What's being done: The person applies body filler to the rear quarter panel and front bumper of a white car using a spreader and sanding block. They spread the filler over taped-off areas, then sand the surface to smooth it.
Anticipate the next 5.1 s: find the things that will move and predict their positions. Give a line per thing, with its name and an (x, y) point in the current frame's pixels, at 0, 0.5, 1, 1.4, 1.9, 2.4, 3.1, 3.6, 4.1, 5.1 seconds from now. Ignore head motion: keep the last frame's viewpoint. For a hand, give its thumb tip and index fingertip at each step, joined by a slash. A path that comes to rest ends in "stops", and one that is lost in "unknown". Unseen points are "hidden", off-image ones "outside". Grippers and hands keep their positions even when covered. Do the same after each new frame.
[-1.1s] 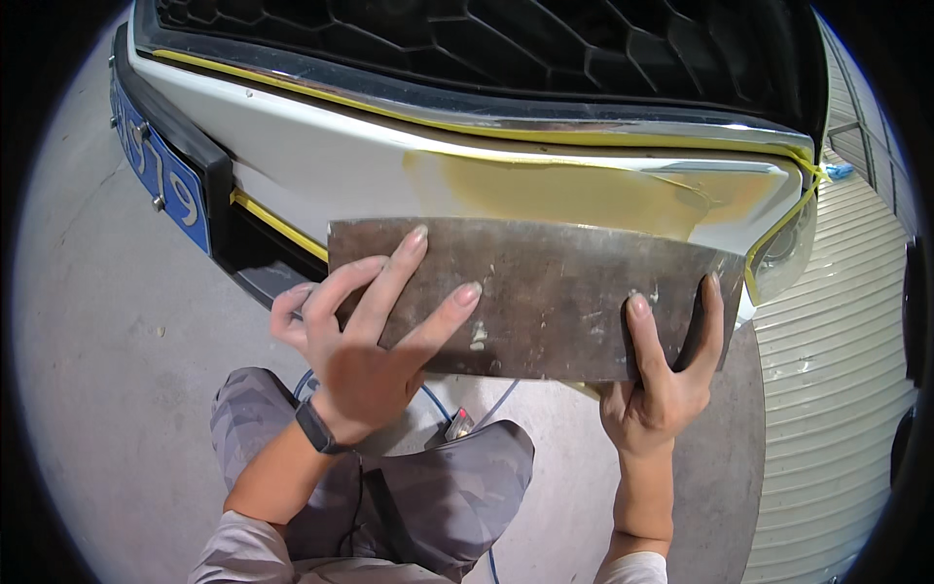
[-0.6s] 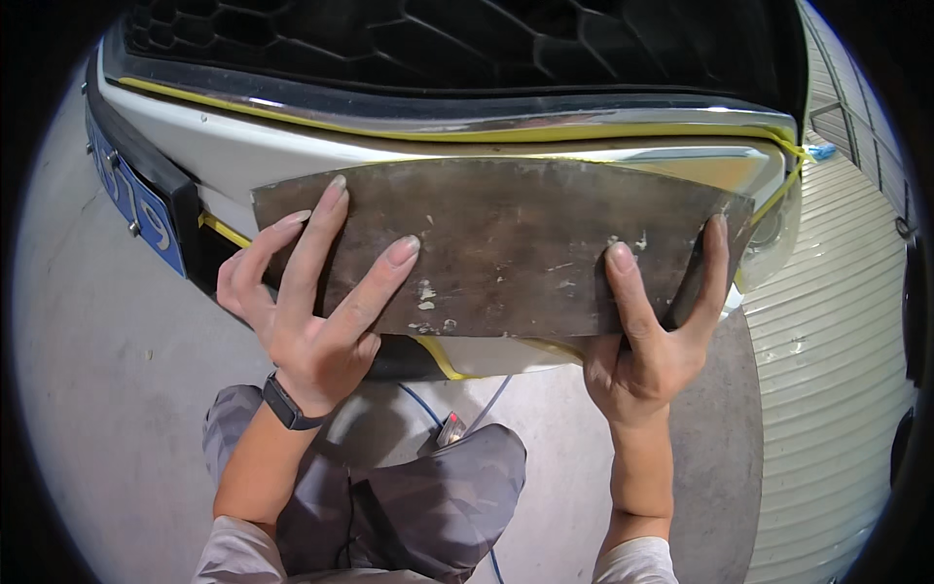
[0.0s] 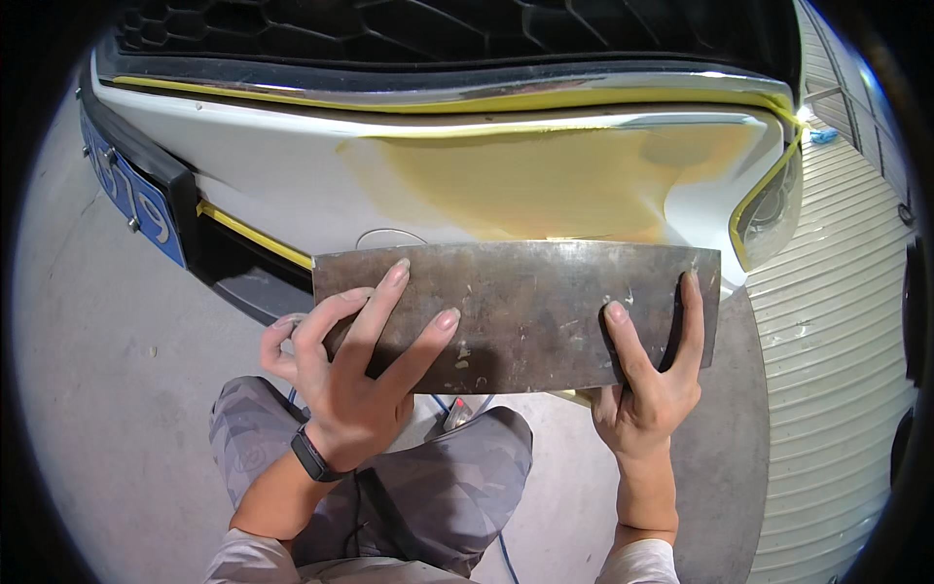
large wide metal scraper blade: (518, 317) (501, 223) (514, 298) (521, 287) (499, 226) (519, 310) (447, 515) (413, 496) (354, 473) (367, 474)
small metal filler spreader: (581, 397) (567, 331) (561, 374) (591, 384) (569, 329) (573, 390) (611, 491) (403, 576) (670, 278) (675, 298)
left hand: (370, 369)/(433, 324) (363, 252)/(416, 222) (401, 317)/(453, 303) (358, 347)/(422, 291) (356, 268)/(404, 223) (399, 345)/(458, 313) (396, 521)/(409, 497) (346, 537)/(369, 503) (294, 498)/(320, 482) (318, 512)/(337, 493)
right hand: (619, 353)/(607, 303) (637, 293)/(615, 217) (621, 348)/(607, 291) (641, 339)/(632, 279) (638, 293)/(622, 223) (629, 351)/(620, 297) (621, 493)/(618, 482) outside (647, 337)/(662, 285) (653, 350)/(665, 307)

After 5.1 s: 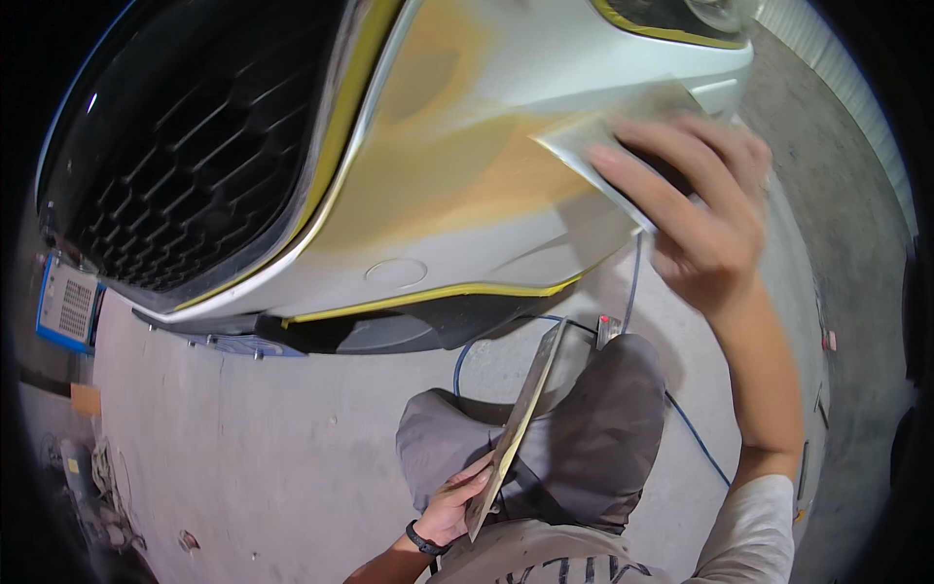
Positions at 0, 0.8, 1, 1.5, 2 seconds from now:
large wide metal scraper blade: (518, 426) (452, 457) (451, 444) (467, 447) (447, 438)
small metal filler spreader: (625, 149) (389, 248) (434, 256) (462, 256) (493, 368)
left hand: (484, 474)/(500, 452) (428, 492)/(449, 472) (425, 490)/(446, 474) (440, 491)/(458, 472) (425, 496)/(449, 475)
right hand: (649, 211)/(609, 170) (398, 304)/(343, 276) (444, 302)/(392, 275) (468, 303)/(425, 271) (496, 411)/(466, 385)

